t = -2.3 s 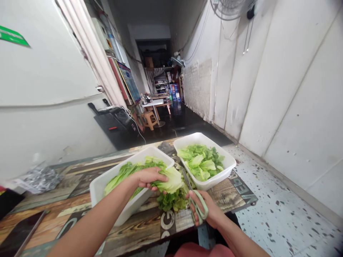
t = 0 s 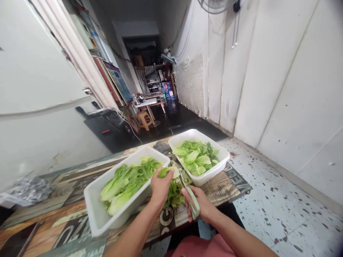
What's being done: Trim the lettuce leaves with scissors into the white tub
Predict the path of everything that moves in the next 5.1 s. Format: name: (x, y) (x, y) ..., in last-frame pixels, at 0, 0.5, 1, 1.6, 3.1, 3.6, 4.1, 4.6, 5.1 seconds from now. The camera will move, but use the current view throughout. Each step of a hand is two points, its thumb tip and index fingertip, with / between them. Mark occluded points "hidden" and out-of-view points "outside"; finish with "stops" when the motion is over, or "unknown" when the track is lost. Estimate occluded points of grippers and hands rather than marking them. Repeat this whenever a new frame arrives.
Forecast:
small lettuce leaf: (163, 149) (183, 148) hidden hidden hidden hidden hidden hidden hidden
ruffled green lettuce leaf: hidden hidden hidden hidden (147, 169) (147, 170) (150, 167) (161, 171) (163, 171)
right hand: (181, 188)/(182, 195) (188, 191)/(184, 198) (186, 191)/(183, 197) (181, 191)/(181, 199) (187, 190)/(183, 198) (186, 193)/(183, 199) (179, 192)/(180, 200) (179, 188)/(182, 198) (182, 184)/(181, 192)

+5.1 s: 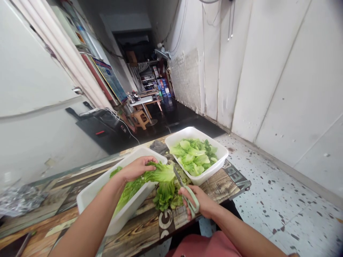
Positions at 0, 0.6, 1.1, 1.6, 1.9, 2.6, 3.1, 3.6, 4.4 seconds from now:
green-handled scissors: (185, 191) (190, 194) (187, 197) (184, 198) (178, 190) (189, 192) (190, 195) (187, 198) (174, 191)
ruffled green lettuce leaf: (160, 173) (180, 148) hidden hidden hidden hidden hidden hidden hidden
narrow lettuce leaf: hidden hidden (147, 172) (142, 168) (152, 168) (165, 151) hidden hidden hidden
left hand: (158, 169)/(158, 166) (162, 148)/(164, 144) (150, 168)/(153, 169) (141, 162)/(142, 159) (153, 165)/(154, 163) (169, 147)/(169, 144) (148, 162)/(155, 154) unknown
right hand: (180, 186)/(180, 194) (187, 189)/(184, 197) (183, 192)/(181, 200) (179, 195)/(179, 203) (171, 189)/(176, 199) (186, 186)/(182, 193) (187, 191)/(184, 196) (183, 195)/(182, 200) (166, 190)/(172, 198)

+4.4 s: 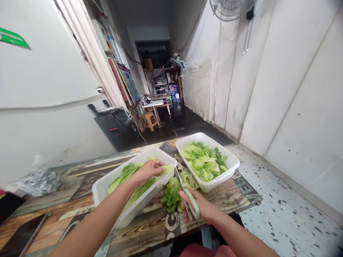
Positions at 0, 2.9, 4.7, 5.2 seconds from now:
long light green lettuce leaf: hidden hidden (122, 180) (132, 174)

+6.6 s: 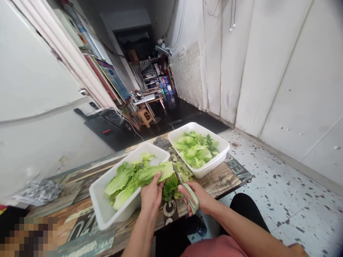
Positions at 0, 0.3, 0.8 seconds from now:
long light green lettuce leaf: (156, 173) (157, 175) (171, 136)
left hand: (159, 172)/(154, 168) (161, 174)/(155, 168) (172, 138)/(172, 138)
right hand: (178, 183)/(181, 192) (179, 179)/(177, 189) (185, 182)/(179, 194)

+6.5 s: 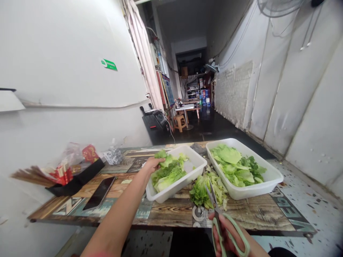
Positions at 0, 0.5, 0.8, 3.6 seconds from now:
green-handled scissors: (219, 215) (212, 200) (218, 199) (220, 206)
green lettuce leaf: (163, 158) (191, 167) (194, 171) hidden
left hand: (168, 160)/(163, 158) (196, 170)/(193, 166) (202, 174)/(198, 169) (202, 179)/(197, 177)
right hand: (219, 213)/(209, 217) (207, 195)/(204, 203) (210, 189)/(210, 200) (215, 200)/(211, 208)

